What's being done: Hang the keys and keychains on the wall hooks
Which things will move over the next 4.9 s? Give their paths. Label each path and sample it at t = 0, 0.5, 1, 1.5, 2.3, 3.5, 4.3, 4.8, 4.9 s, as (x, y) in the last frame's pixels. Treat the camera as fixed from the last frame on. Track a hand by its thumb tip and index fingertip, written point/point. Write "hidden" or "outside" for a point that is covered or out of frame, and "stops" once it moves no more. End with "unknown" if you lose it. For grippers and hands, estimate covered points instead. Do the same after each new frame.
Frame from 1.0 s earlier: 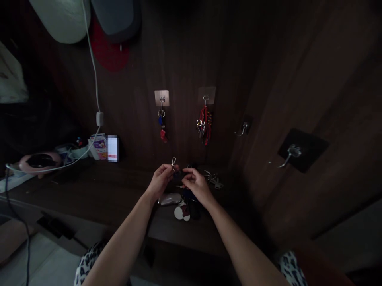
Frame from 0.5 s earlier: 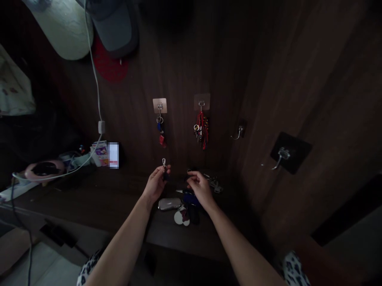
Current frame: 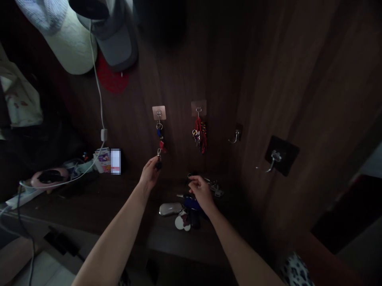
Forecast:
black key with silver clasp: (159, 161) (159, 139) (159, 131) (159, 133) stops
left hand: (158, 158)/(157, 157) (157, 136)/(158, 136) (158, 127)/(157, 127) unknown
right hand: (190, 183)/(190, 179) (191, 183)/(190, 179) (191, 183)/(190, 180) (191, 184)/(190, 180) (190, 183)/(189, 181) (190, 184)/(188, 181) (194, 189)/(190, 190) (198, 187)/(194, 188) (198, 187)/(194, 188)

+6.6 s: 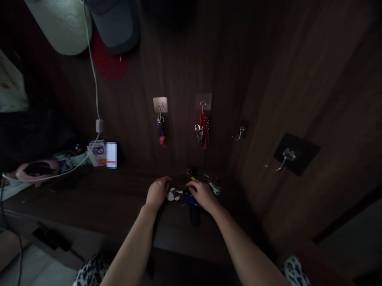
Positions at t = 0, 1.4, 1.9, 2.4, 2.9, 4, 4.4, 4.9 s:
blue-headed keys: (189, 198) (196, 190) (205, 177) (188, 191) (184, 191) (162, 174) (161, 172) (157, 150)
left hand: (169, 183)/(173, 182) (166, 177)/(169, 178) (171, 178)/(173, 177) (184, 185)/(185, 182) (181, 181)/(180, 182) (155, 170)/(159, 168) (155, 167)/(156, 164) (157, 139)/(155, 139)
right hand: (190, 188)/(185, 188) (197, 180)/(198, 185) (211, 169)/(209, 171) (187, 181)/(186, 183) (186, 184)/(185, 184) (184, 192)/(181, 195) stops

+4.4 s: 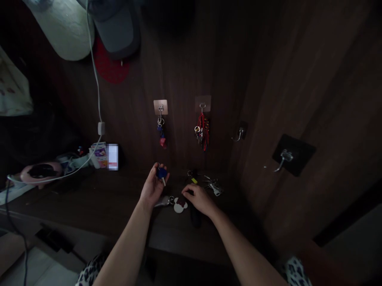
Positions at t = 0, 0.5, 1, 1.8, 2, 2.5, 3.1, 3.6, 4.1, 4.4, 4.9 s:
blue-headed keys: (161, 173) (157, 151) (159, 126) (160, 127) stops
key with yellow tag: (194, 180) (194, 180) (194, 180) (194, 180) (194, 180) (194, 180) (194, 180) (194, 180) (194, 182) (192, 188) (190, 185)
left hand: (155, 168)/(157, 165) (157, 141)/(156, 141) (159, 115)/(158, 115) (159, 121)/(158, 123) (156, 131)/(155, 131) (169, 167)/(167, 167) (173, 180)/(173, 178) (154, 174)/(154, 172) (158, 175)/(159, 176) (159, 175)/(160, 177) (175, 185)/(180, 180)
right hand: (184, 193)/(182, 195) (185, 192)/(182, 195) (186, 192)/(182, 195) (186, 192)/(182, 195) (186, 192)/(182, 195) (186, 192)/(182, 194) (185, 192)/(182, 194) (204, 179)/(201, 179) (194, 188)/(190, 184) (196, 191)/(192, 192) (193, 186)/(191, 185)

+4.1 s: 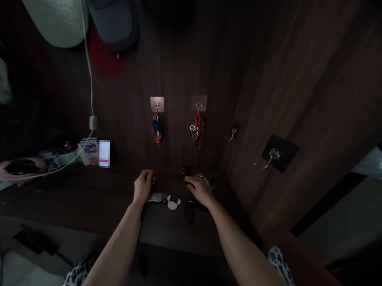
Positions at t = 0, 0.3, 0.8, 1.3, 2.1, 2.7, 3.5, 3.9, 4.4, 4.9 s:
key with yellow tag: (187, 180) (186, 185) (184, 182) (179, 183) (175, 188) (192, 174) (220, 145) (223, 150) (227, 148) (227, 148)
left hand: (153, 172)/(154, 173) (154, 172)/(155, 174) (170, 182)/(175, 177) (173, 185)/(177, 180) (171, 182)/(172, 183) (172, 180)/(171, 181) (169, 180)/(169, 181) stops
right hand: (188, 185)/(184, 181) (190, 188)/(186, 189) (187, 182)/(185, 181) (182, 184)/(179, 182) (179, 187)/(177, 184) (196, 169)/(197, 171) (222, 138)/(222, 138) (225, 145)/(226, 144) (224, 155)/(226, 155) (220, 168)/(224, 168)

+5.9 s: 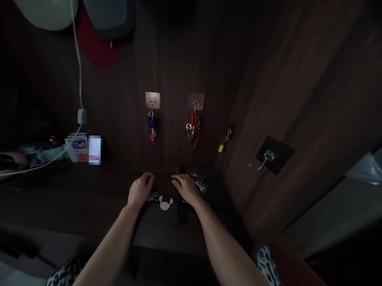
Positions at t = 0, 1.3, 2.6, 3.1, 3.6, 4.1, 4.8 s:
small dark metal keys: (174, 182) (167, 184) (165, 181) (167, 181) (167, 184) (167, 186) (182, 174)
left hand: (153, 177)/(154, 179) (160, 180)/(163, 180) (164, 177)/(163, 178) (165, 178)/(166, 181) (164, 177)/(163, 180) (164, 177)/(164, 179) (161, 175)/(162, 175)
right hand: (174, 181)/(170, 177) (173, 180)/(171, 181) (168, 179)/(167, 179) (170, 176)/(170, 178) (169, 177)/(166, 181) (167, 181)/(166, 184) (184, 169)/(185, 170)

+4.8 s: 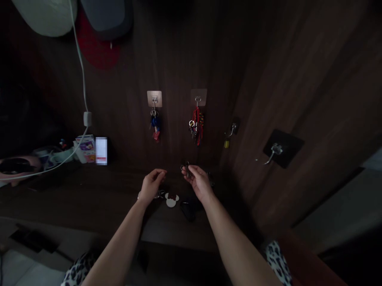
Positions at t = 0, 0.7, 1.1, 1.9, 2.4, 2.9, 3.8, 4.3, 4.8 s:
small dark metal keys: (187, 171) (213, 148) (221, 140) (224, 142) stops
bunch of silver keys: (206, 179) (206, 179) (206, 179) (206, 179) (205, 179) (205, 178) (179, 184) stops
left hand: (166, 173)/(167, 173) (168, 174)/(168, 175) (168, 175)/(168, 175) (168, 175)/(168, 175) (168, 174)/(168, 175) (142, 167)/(143, 167) (146, 168)/(147, 167) (148, 168)/(149, 168) (168, 178)/(171, 176)
right hand: (189, 167)/(189, 167) (217, 143)/(218, 144) (225, 137)/(223, 137) (218, 159)/(222, 158) (199, 173)/(198, 175) (210, 173)/(207, 170) (187, 188)/(174, 183) (205, 179)/(200, 177) (189, 175)/(189, 174)

